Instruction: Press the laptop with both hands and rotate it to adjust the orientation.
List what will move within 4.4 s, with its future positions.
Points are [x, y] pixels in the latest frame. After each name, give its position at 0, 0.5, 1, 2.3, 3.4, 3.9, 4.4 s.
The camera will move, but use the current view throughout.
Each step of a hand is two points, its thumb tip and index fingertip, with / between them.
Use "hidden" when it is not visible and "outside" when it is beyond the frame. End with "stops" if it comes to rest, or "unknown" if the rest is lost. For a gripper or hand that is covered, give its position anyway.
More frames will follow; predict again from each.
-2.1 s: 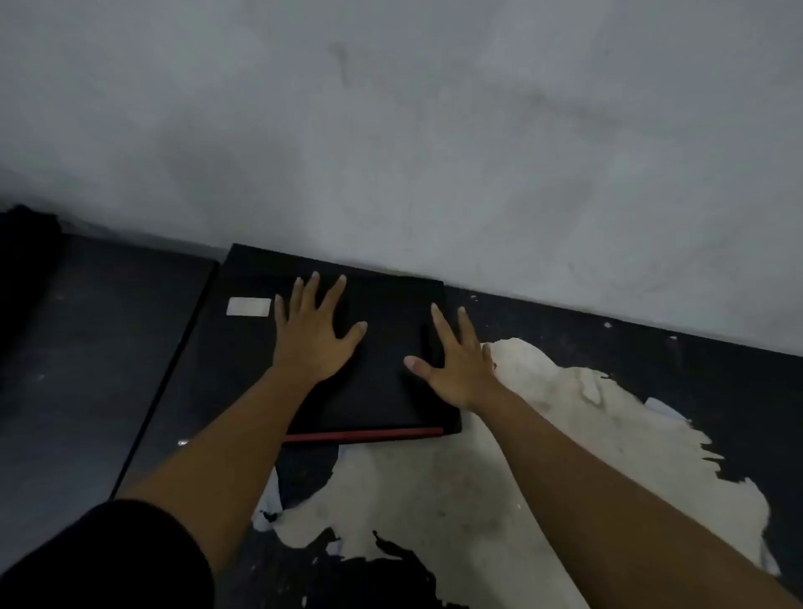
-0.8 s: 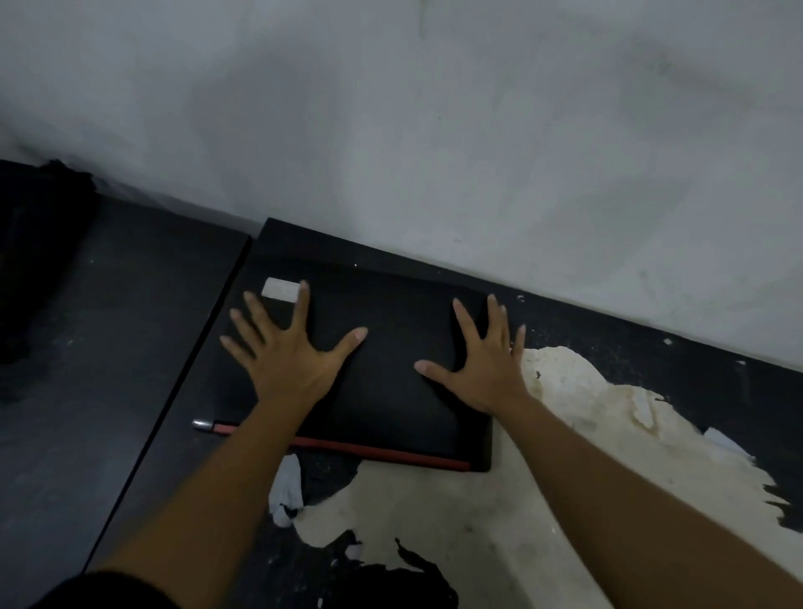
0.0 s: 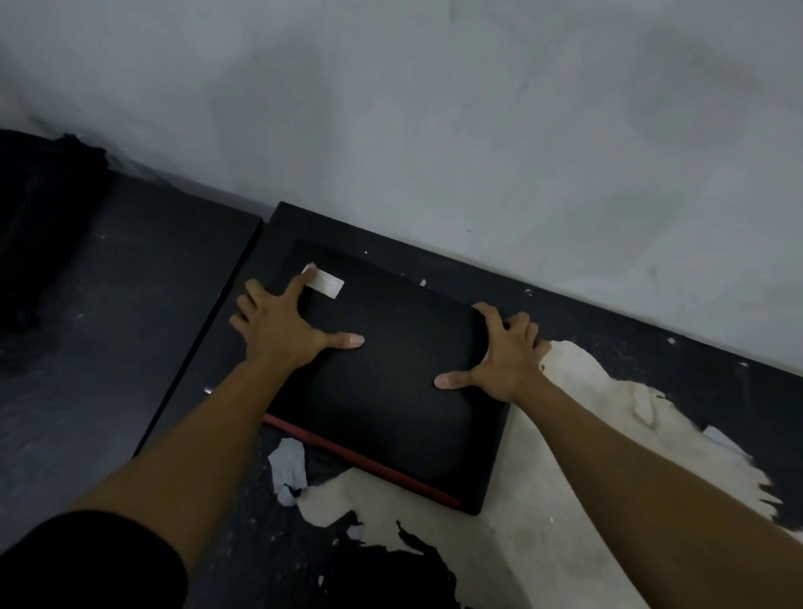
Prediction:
black laptop with red hinge strip: [373, 368] [416, 389] [413, 391] [455, 422] [447, 437] [457, 433] [510, 453]
left hand: [366, 335]/[310, 265] [417, 356]/[396, 264] [399, 368]/[323, 295] [455, 398]/[444, 294] [456, 447]/[396, 369] [459, 453]/[401, 368] [503, 470]/[473, 367]
right hand: [435, 380]/[475, 306] [455, 429]/[526, 377] [432, 392]/[490, 332] [473, 445]/[535, 444] [479, 391]/[505, 293] [488, 391]/[517, 291] [550, 424]/[608, 345]

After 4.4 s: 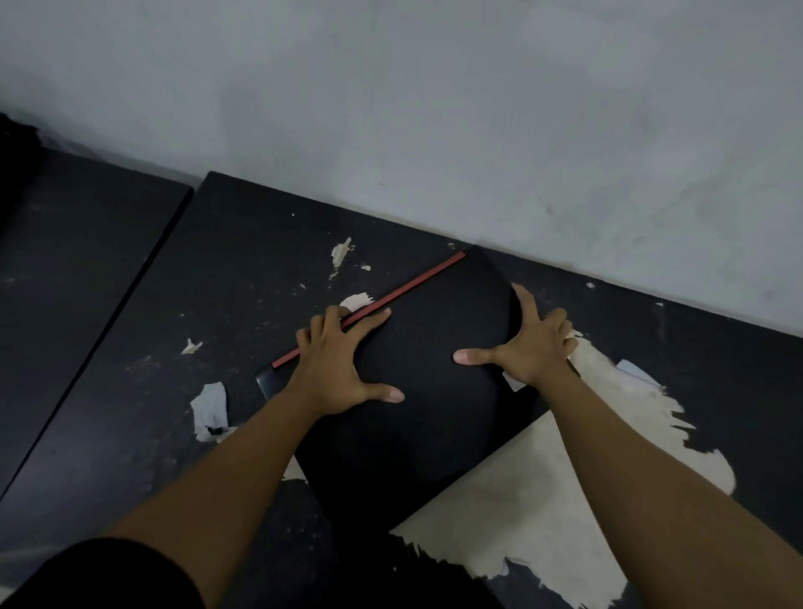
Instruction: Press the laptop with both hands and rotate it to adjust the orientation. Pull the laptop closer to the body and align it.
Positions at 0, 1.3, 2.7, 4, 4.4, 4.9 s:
black laptop with red hinge strip: [418, 382] [422, 417] [393, 418] outside outside [388, 588]
left hand: [407, 394]/[385, 307] [382, 416]/[311, 375] [358, 413]/[296, 335] outside outside/[290, 584] outside/[306, 529]
right hand: [454, 353]/[515, 282] [474, 399]/[539, 340] [467, 420]/[528, 383] outside outside outside/[550, 573]

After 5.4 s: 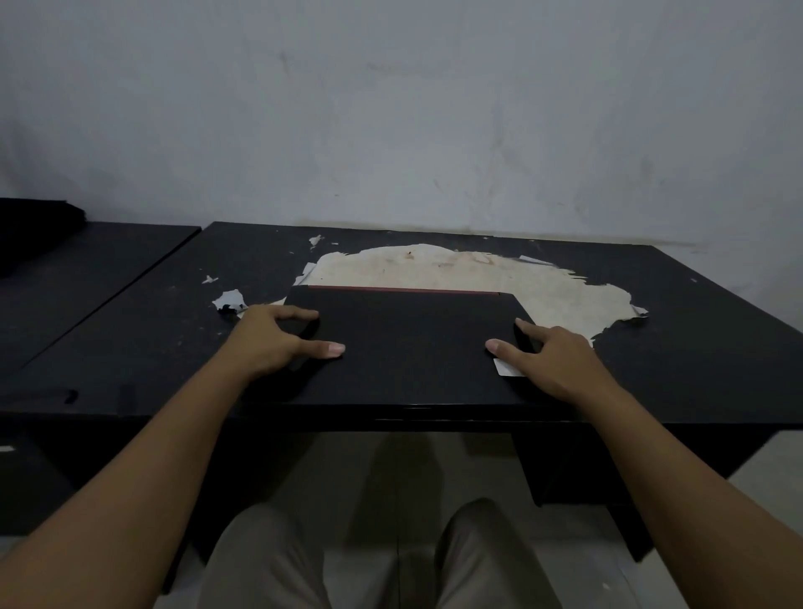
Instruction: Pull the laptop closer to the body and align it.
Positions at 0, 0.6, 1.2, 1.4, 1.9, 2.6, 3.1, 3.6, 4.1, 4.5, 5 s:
left hand: [341, 345]/[324, 310] [343, 351]/[317, 314] [342, 352]/[316, 321] [342, 352]/[318, 324] [334, 448]/[333, 358] [330, 425]/[321, 357] [329, 419]/[314, 364] [333, 425]/[319, 361] [388, 420]/[354, 334] [404, 415]/[347, 343] [403, 424]/[354, 341]
right hand: [492, 337]/[518, 317] [495, 339]/[518, 319] [496, 343]/[518, 321] [495, 342]/[517, 321] [505, 436]/[517, 363] [502, 416]/[521, 367] [502, 424]/[523, 371] [485, 427]/[505, 354] [423, 410]/[417, 355] [419, 413]/[417, 376] [420, 416]/[419, 380]

